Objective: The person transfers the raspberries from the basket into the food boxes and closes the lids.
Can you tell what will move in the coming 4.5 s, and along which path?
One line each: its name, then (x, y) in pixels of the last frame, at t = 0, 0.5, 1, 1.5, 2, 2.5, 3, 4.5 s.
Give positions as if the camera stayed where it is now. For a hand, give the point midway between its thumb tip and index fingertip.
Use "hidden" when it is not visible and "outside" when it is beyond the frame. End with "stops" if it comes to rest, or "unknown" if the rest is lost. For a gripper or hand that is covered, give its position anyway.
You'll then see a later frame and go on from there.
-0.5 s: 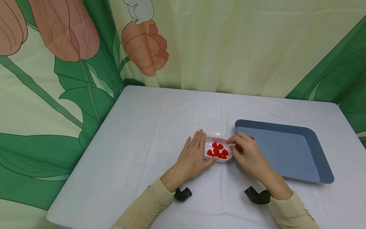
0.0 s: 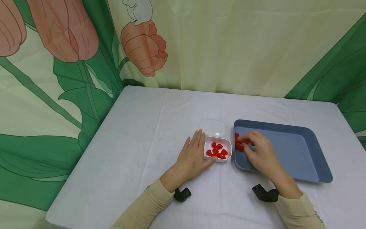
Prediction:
red raspberry: hidden (242, 148) (242, 148) (242, 147) (242, 147) (243, 146) (242, 143) (219, 143)
right hand: (245, 144) (245, 146) (243, 149) (243, 149) (243, 149) (244, 148) (243, 146) (221, 145)

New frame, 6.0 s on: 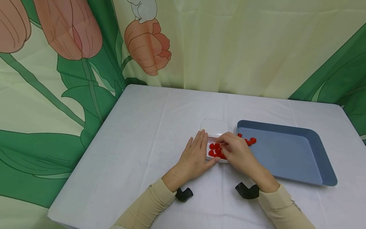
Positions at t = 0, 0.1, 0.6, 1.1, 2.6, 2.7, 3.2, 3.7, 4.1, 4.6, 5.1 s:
red raspberry: (253, 140) (253, 140) hidden hidden (254, 140) (253, 140) (255, 139) (254, 138) (251, 136) (245, 137) (236, 140)
right hand: (221, 145) (222, 145) (234, 141) (246, 141) (256, 140) (256, 141) (257, 141) (255, 140) (251, 138) (245, 140) (235, 144)

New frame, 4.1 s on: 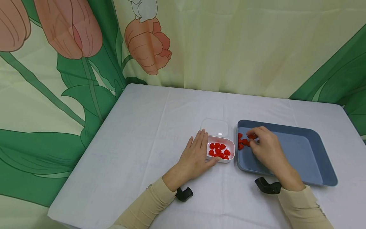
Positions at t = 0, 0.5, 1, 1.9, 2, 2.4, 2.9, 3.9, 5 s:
red raspberry: (252, 135) (245, 137) (237, 140) (227, 146) (225, 146) (221, 147) stops
right hand: (252, 138) (245, 140) (235, 144) (227, 149) (227, 148) (228, 147) (240, 142) (251, 146) (254, 145)

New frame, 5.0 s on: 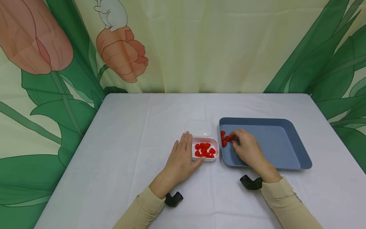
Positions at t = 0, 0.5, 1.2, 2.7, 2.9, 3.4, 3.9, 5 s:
red raspberry: (232, 139) (232, 138) (233, 138) (227, 135) (224, 136) (216, 140) (212, 142) (210, 147)
right hand: (235, 140) (235, 140) (235, 140) (227, 138) (223, 139) (216, 142) stops

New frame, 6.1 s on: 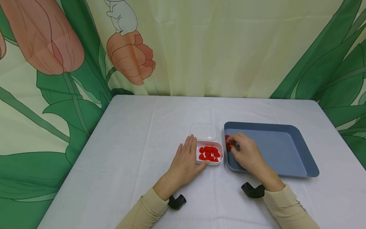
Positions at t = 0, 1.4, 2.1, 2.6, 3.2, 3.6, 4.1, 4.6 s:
red raspberry: (229, 148) (230, 148) (230, 148) (231, 147) (230, 145) (229, 144) (219, 144) (213, 147)
right hand: (232, 146) (232, 150) (231, 151) (230, 151) (230, 148) (228, 147) (219, 148) (213, 148)

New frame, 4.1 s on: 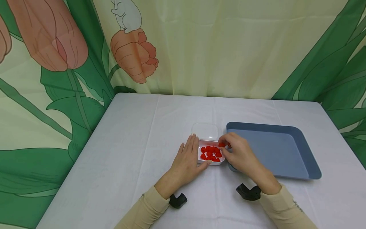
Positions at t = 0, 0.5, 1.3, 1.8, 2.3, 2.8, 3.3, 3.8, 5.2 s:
red raspberry: (222, 144) (215, 146) (208, 150) stops
right hand: (222, 148) (216, 148) (209, 151) (210, 151) (216, 148) (227, 144) (234, 143) stops

